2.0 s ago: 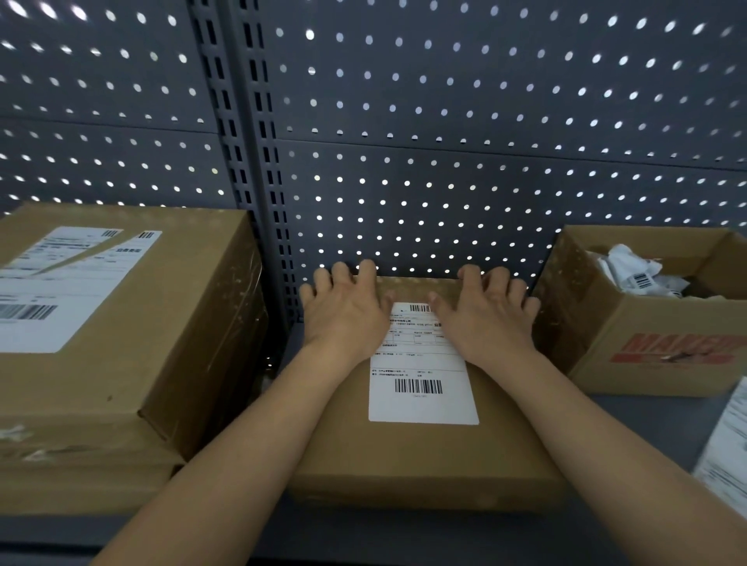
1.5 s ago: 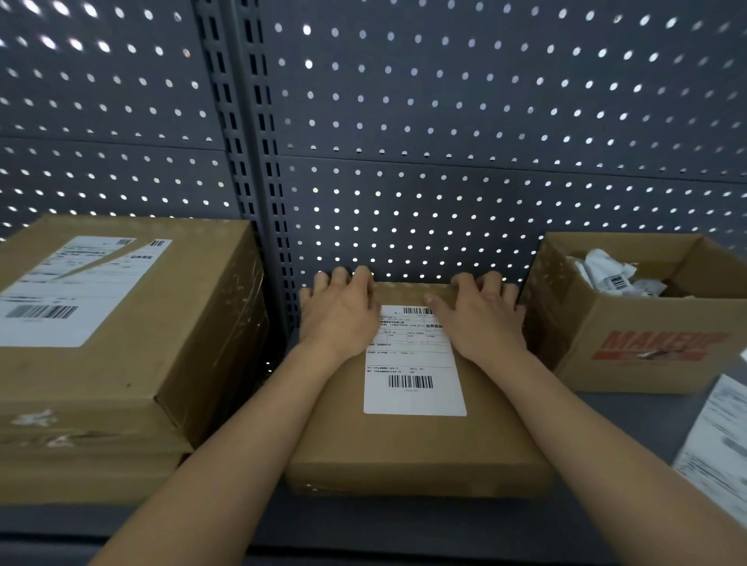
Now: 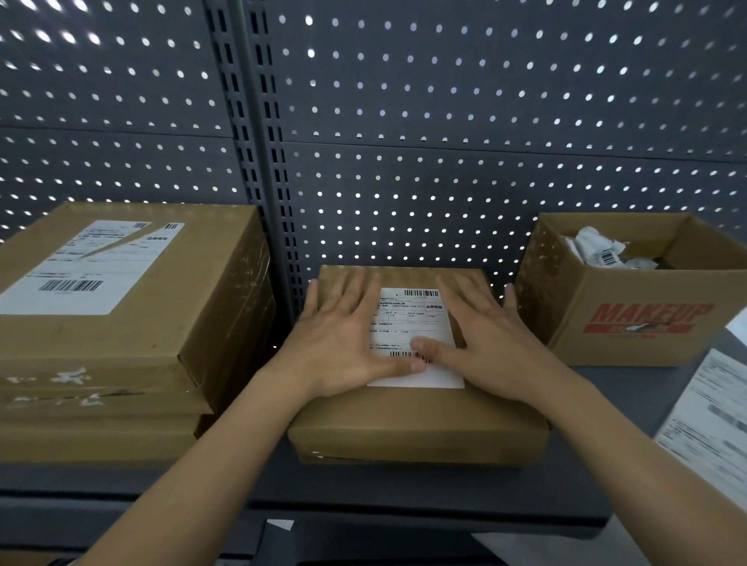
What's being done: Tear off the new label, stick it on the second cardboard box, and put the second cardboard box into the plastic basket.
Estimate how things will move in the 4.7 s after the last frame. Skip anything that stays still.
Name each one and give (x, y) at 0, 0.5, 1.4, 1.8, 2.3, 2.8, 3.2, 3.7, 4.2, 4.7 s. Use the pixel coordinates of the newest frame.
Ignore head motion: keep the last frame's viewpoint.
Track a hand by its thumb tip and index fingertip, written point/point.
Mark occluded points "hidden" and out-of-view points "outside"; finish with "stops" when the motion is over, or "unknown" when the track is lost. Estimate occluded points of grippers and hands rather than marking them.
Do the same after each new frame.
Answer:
flat cardboard box with intact shipping label: (416, 356) (416, 356) (416, 356) (416, 356) (416, 356) (416, 356) (412, 352) (409, 356) (470, 430) outside
left hand: (424, 361)/(380, 268) (434, 365)/(393, 294) (428, 331)/(395, 279) (434, 329)/(393, 278) (440, 375)/(408, 296) (429, 369)/(376, 294) (383, 348)/(330, 292) (374, 365)/(322, 289) (414, 437)/(390, 319) outside
right hand: (414, 337)/(438, 268) (412, 348)/(418, 295) (401, 327)/(406, 281) (396, 328)/(420, 277) (413, 365)/(402, 305) (415, 358)/(442, 297) (460, 335)/(493, 284) (467, 350)/(523, 294) (560, 470)/(697, 420) unknown

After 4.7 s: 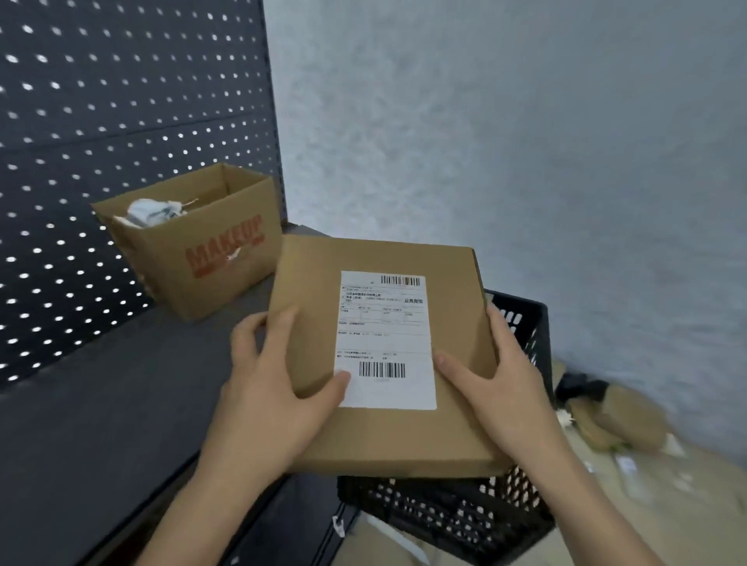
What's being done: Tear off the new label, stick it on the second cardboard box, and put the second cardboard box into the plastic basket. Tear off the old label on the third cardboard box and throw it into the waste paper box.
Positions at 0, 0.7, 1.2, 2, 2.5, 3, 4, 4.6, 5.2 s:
flat cardboard box with intact shipping label: (383, 354) (475, 363) (454, 371) (450, 392) (449, 396) (449, 396) hidden hidden hidden
left hand: (345, 369)/(304, 304) (453, 358)/(434, 324) (440, 364)/(421, 338) (440, 389)/(419, 361) (444, 354)/(434, 352) (447, 311)/(430, 303) unknown
right hand: (437, 350)/(485, 290) (509, 363)/(552, 348) (478, 367)/(515, 358) (474, 389)/(513, 379) (479, 361)/(495, 358) (459, 303)/(463, 285) unknown

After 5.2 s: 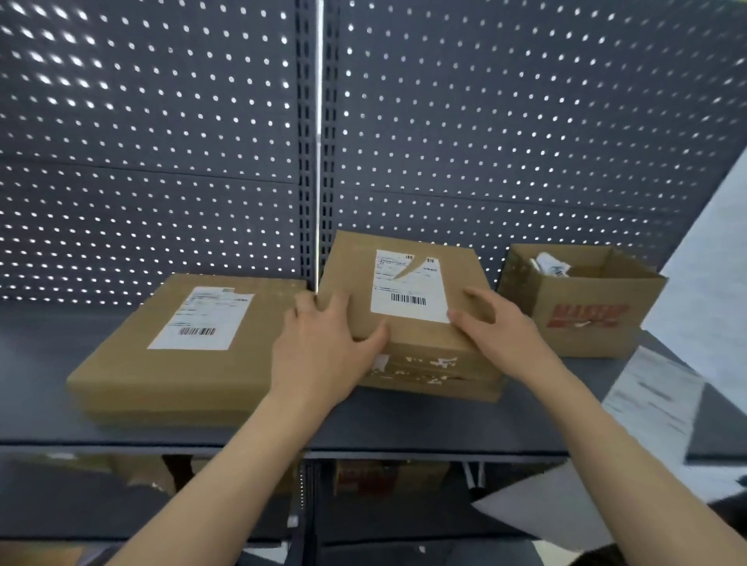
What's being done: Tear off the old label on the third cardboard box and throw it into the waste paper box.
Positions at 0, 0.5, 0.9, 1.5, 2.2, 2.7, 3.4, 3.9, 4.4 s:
cardboard box with scuffed, taped side: (409, 313) (434, 342) (427, 341) (421, 344) stops
torn old white shipping label: (407, 284) (433, 320) (428, 319) (414, 320) stops
left hand: (386, 318)/(346, 290) (424, 356)/(383, 330) (414, 347)/(381, 325) (370, 301)/(363, 288) (375, 290)/(373, 278) stops
right hand: (451, 307)/(464, 281) (465, 340)/(471, 314) (459, 339)/(465, 313) (437, 303)/(432, 285) (390, 291)/(388, 287) stops

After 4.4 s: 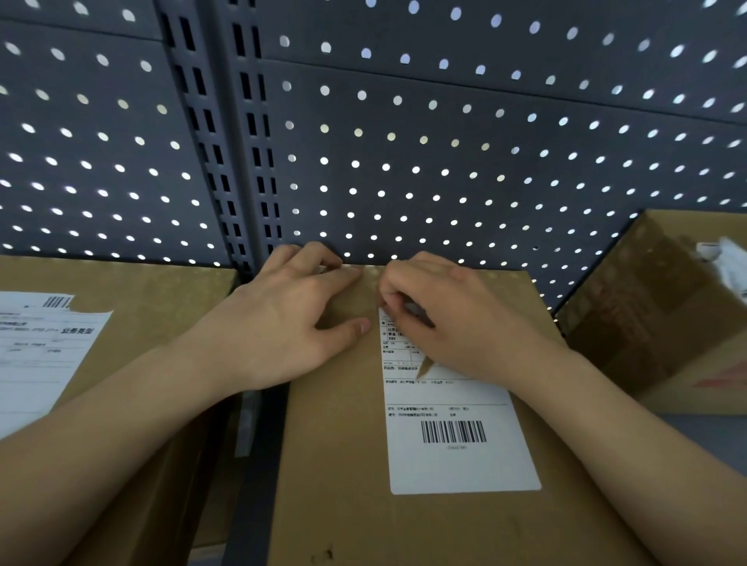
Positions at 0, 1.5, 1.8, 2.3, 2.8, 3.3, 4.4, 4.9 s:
right hand: (396, 303)/(403, 310) (389, 303)/(379, 299) (383, 305)/(377, 297) (397, 301)/(385, 311) (401, 304)/(384, 313) (395, 302)/(379, 312) (384, 302)/(382, 295) (392, 298)/(391, 302)

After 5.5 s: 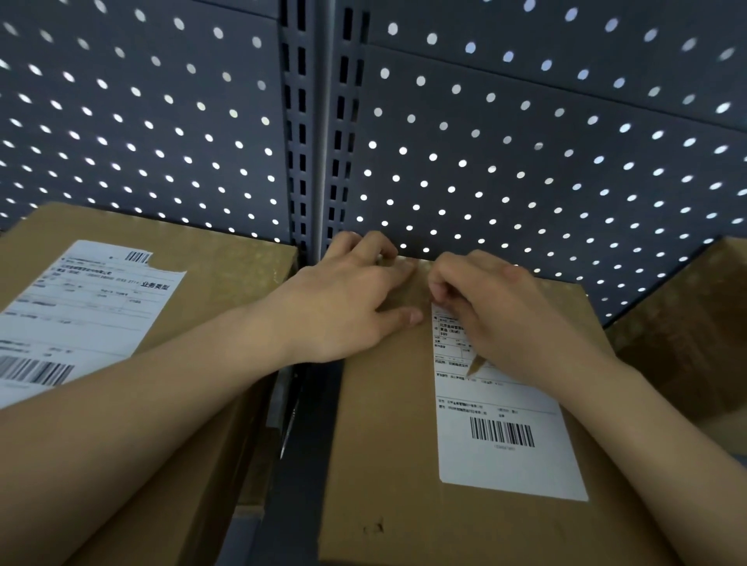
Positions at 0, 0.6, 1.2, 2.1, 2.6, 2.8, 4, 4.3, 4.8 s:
left hand: (424, 309)/(422, 259) (424, 308)/(418, 258) (424, 307)/(420, 255) (421, 309)/(417, 260) (424, 307)/(418, 256) (424, 308)/(419, 255) (427, 314)/(423, 251) (428, 314)/(423, 253) (436, 327)/(423, 254)
right hand: (450, 290)/(443, 300) (441, 300)/(428, 296) (453, 295)/(448, 294) (436, 284)/(430, 292) (447, 292)/(447, 294) (432, 308)/(414, 258) (454, 304)/(457, 299) (452, 316)/(463, 311) (452, 310)/(464, 314)

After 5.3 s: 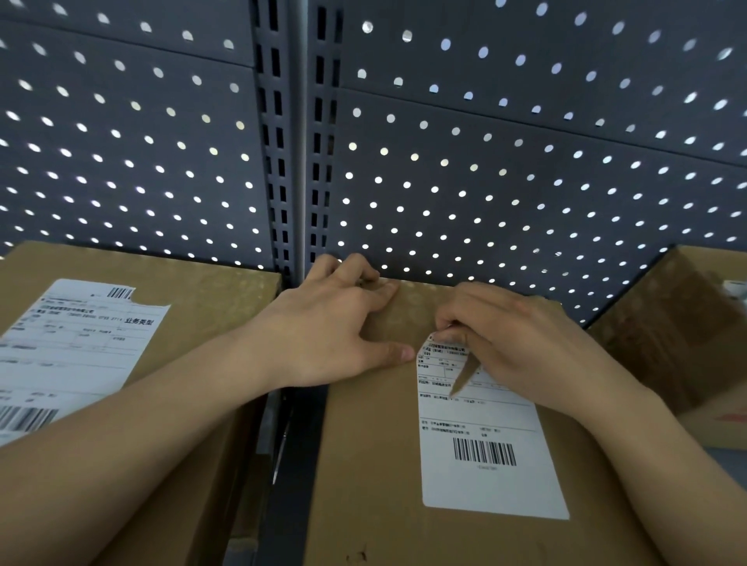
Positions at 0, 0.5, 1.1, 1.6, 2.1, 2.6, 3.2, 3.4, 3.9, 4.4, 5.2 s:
torn old white shipping label: (477, 415) (478, 414) (476, 411) (485, 410) (484, 425) (492, 438) (496, 451) (499, 454) (519, 466) (591, 427) (605, 337)
left hand: (417, 348)/(404, 276) (417, 348)/(404, 276) (414, 346)/(401, 278) (415, 345)/(403, 278) (414, 347)/(402, 277) (413, 347)/(401, 277) (416, 347)/(404, 278) (414, 346)/(416, 286) (415, 346)/(422, 305) (414, 345)/(421, 297) (416, 346)/(424, 297)
right hand: (444, 322)/(447, 333) (462, 311)/(450, 321) (469, 310)/(458, 321) (479, 318)/(466, 312) (431, 463)/(440, 437) (440, 463)/(461, 470) (453, 469)/(471, 481) (455, 469)/(467, 481) (465, 478)/(477, 492) (529, 432)/(550, 428) (557, 327)/(579, 322)

